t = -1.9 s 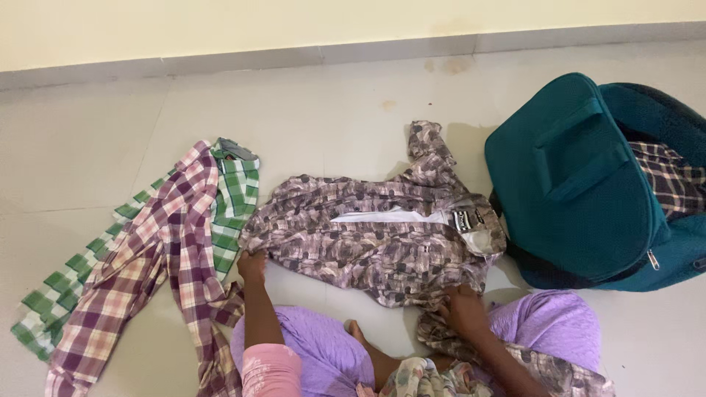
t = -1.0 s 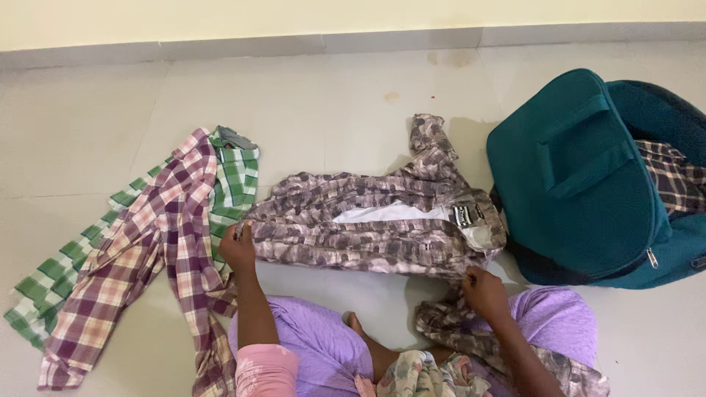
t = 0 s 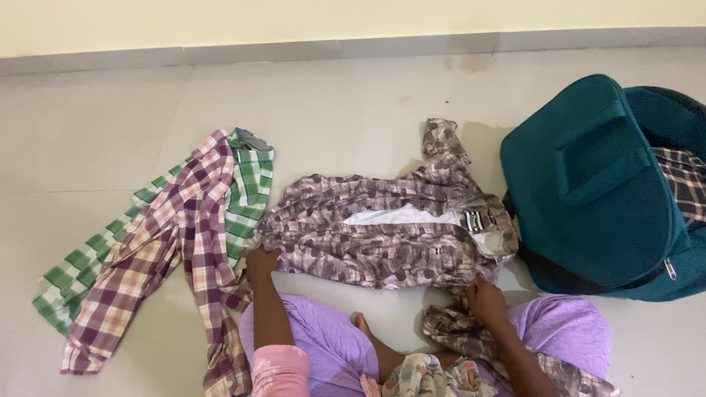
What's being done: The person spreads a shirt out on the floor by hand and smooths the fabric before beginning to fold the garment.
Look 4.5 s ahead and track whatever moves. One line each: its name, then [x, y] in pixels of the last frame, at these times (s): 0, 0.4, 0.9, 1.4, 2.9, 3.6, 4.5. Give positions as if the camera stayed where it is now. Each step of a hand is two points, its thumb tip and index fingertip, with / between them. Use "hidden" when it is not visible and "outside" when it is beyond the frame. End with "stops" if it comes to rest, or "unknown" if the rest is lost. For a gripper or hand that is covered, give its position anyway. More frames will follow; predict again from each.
left hand: [284, 249]/[263, 247] [281, 244]/[270, 249] [280, 245]/[270, 258] [280, 281]/[272, 284] [275, 246]/[257, 241] [253, 235]/[238, 233] [238, 209]/[235, 211]
right hand: [469, 286]/[472, 288] [466, 284]/[470, 284] [466, 285]/[469, 285] [465, 287]/[465, 278] [487, 247]/[498, 238] [468, 214]/[469, 212] [475, 193]/[471, 188]

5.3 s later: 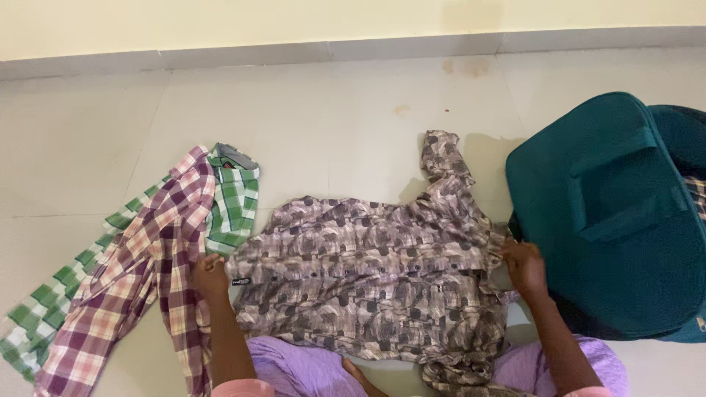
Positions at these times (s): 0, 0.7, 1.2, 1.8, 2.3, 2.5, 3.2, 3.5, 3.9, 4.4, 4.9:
left hand: [220, 255]/[216, 250] [233, 258]/[227, 258] [266, 230]/[249, 224] [279, 219]/[266, 209] [287, 219]/[279, 233] [294, 220]/[284, 236] [270, 223]/[266, 224] [299, 245]/[282, 244] [302, 255]/[288, 258] [282, 229]/[282, 239] [237, 205]/[232, 192]
right hand: [507, 252]/[503, 250] [494, 258]/[489, 260] [480, 231]/[478, 227] [450, 199]/[460, 191] [482, 196]/[483, 200] [487, 197]/[485, 201] [494, 199]/[492, 204] [493, 203]/[491, 208] [489, 204]/[487, 208] [490, 203]/[487, 208] [498, 194]/[498, 197]

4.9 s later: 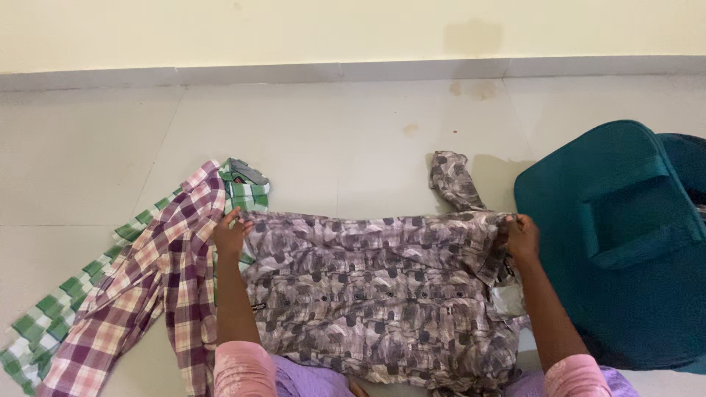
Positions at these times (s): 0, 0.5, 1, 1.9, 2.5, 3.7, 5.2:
left hand: [243, 218]/[239, 204] [264, 214]/[249, 202] [308, 239]/[306, 226] [320, 263]/[315, 240] [405, 274]/[402, 250] [422, 275]/[410, 280] [412, 255]/[404, 235]
right hand: [506, 216]/[506, 219] [488, 212]/[493, 212] [490, 220]/[491, 205] [455, 229]/[458, 218] [453, 272]/[457, 273] [457, 209]/[459, 209] [434, 238]/[429, 236]

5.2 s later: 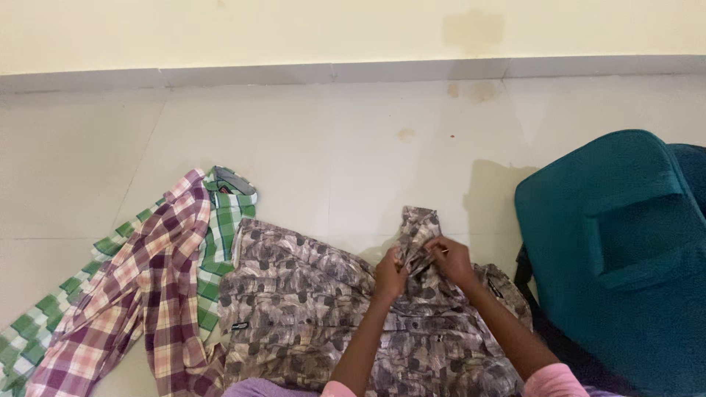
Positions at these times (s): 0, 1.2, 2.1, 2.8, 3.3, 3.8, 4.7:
brown and mauve patterned shirt: [366, 320] [367, 319] [362, 314] [363, 304] stops
left hand: [406, 269]/[398, 248] [412, 290]/[408, 271] [418, 308]/[416, 267] [417, 308]/[416, 271] [414, 306]/[424, 274] [433, 331]/[440, 314] [355, 275]/[345, 251]
right hand: [429, 251]/[425, 249] [442, 231]/[440, 219] [448, 244]/[449, 224] [453, 215]/[457, 196] [467, 280]/[463, 268] [469, 257]/[462, 241] [485, 270]/[491, 249]

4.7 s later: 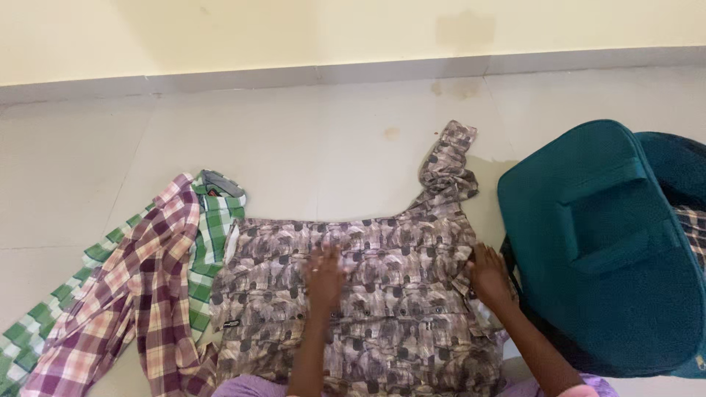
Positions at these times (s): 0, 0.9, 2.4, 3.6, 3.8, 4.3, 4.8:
left hand: [345, 273]/[335, 250] [295, 263]/[282, 244] [304, 284]/[291, 259] [280, 327]/[264, 329] [262, 334]/[226, 349] [240, 335]/[230, 340] [222, 341]/[217, 342]
right hand: [472, 264]/[477, 243] [479, 291]/[476, 264] [443, 320]/[446, 294] [436, 357]/[441, 328] [427, 380]/[425, 351] [422, 389]/[422, 373] outside/[428, 383]

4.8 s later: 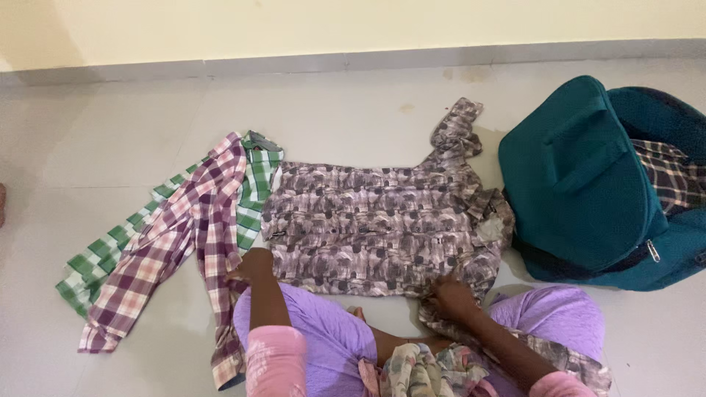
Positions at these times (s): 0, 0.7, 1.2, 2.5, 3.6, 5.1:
left hand: [265, 258]/[260, 261] [358, 269]/[347, 263] [396, 288]/[396, 274] [435, 289]/[442, 278] [370, 204]/[386, 198] [347, 206]/[356, 201]
right hand: [432, 303]/[433, 293] [534, 318]/[538, 310] [545, 337]/[544, 331] [551, 217]/[547, 212] [459, 279]/[453, 272] [436, 279]/[440, 276]

